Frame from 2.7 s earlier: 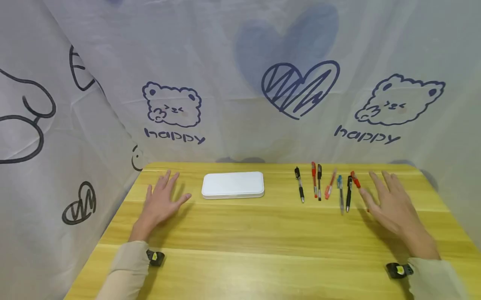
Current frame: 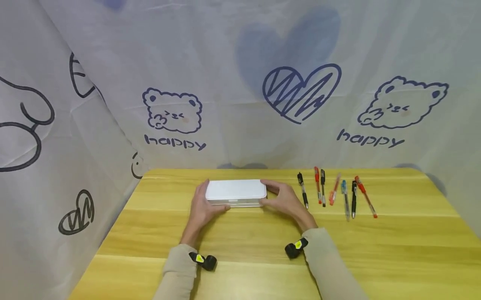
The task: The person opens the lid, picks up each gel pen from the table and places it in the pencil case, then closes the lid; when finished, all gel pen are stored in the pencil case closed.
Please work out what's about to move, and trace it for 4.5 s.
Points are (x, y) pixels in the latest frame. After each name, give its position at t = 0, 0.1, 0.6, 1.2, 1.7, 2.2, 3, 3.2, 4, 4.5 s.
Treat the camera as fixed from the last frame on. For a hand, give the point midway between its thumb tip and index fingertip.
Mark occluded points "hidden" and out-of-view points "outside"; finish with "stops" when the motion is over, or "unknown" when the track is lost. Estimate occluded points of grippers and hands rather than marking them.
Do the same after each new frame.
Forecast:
red gel pen: (366, 197) (366, 197) (366, 197) (366, 197) (366, 197) (366, 197) hidden hidden (365, 190) (351, 178)
right hand: (257, 189) (258, 187) (258, 186) (258, 188) (257, 187) (267, 180) (339, 172) (349, 177) (359, 190) (345, 179)

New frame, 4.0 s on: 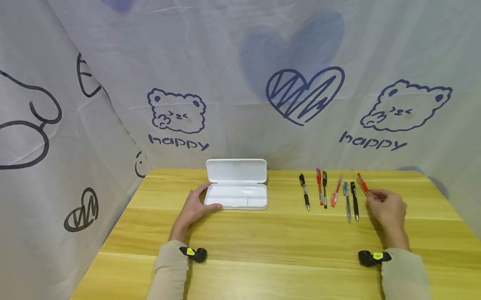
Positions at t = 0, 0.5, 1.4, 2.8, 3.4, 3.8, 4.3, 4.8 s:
red gel pen: (367, 192) (353, 179) (273, 182) (235, 195) stops
right hand: (361, 192) (347, 181) (275, 183) (239, 190) (259, 179) (294, 174) (335, 175) (346, 192)

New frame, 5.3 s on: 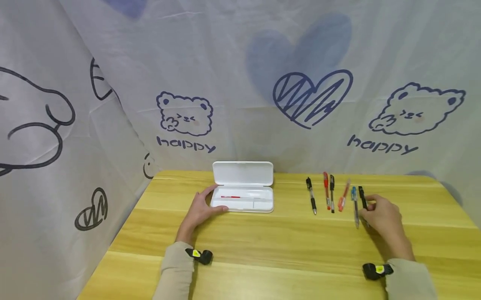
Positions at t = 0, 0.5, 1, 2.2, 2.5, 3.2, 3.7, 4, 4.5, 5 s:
solid black gel pen: (365, 203) (365, 204) (340, 196) (262, 184) (248, 185) (242, 194) stops
right hand: (356, 201) (357, 202) (332, 194) (267, 186) (254, 185) (248, 190) (249, 184) (257, 180) (290, 180) (329, 182)

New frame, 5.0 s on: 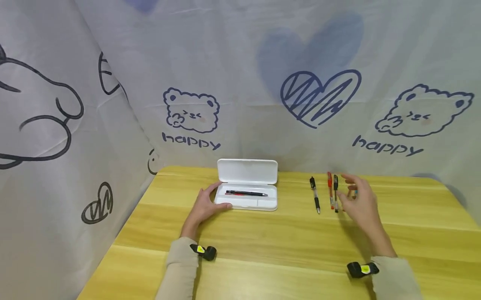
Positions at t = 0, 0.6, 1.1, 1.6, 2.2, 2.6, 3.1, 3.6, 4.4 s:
blue gel pen: (359, 205) (359, 204) (360, 204) (336, 191) (292, 188) (262, 184) (249, 190) stops
right hand: (333, 182) (351, 200) (354, 200) (334, 189) (292, 189) (265, 185) (251, 185) (250, 186) (285, 181)

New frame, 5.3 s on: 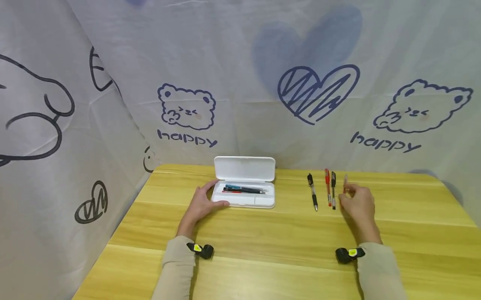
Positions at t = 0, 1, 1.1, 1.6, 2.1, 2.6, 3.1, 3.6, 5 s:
pink gel pen: (346, 187) (333, 177) (327, 172) (290, 175) (255, 181) (245, 185) stops
right hand: (336, 187) (329, 180) (324, 179) (293, 180) (259, 182) (250, 184) (251, 183) (268, 180) (336, 193)

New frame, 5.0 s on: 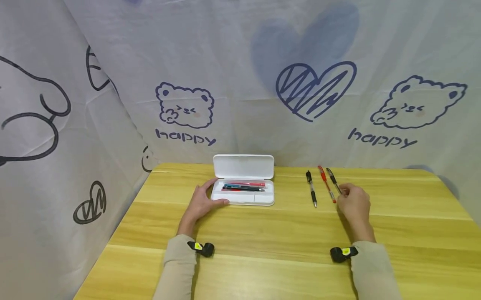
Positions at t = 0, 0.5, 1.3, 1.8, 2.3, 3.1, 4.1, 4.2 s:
clear gel pen with black cap: (336, 184) (335, 180) (295, 172) (253, 176) (244, 181) stops
right hand: (335, 190) (334, 184) (298, 179) (264, 178) (254, 178) (280, 174) (323, 185) (324, 186)

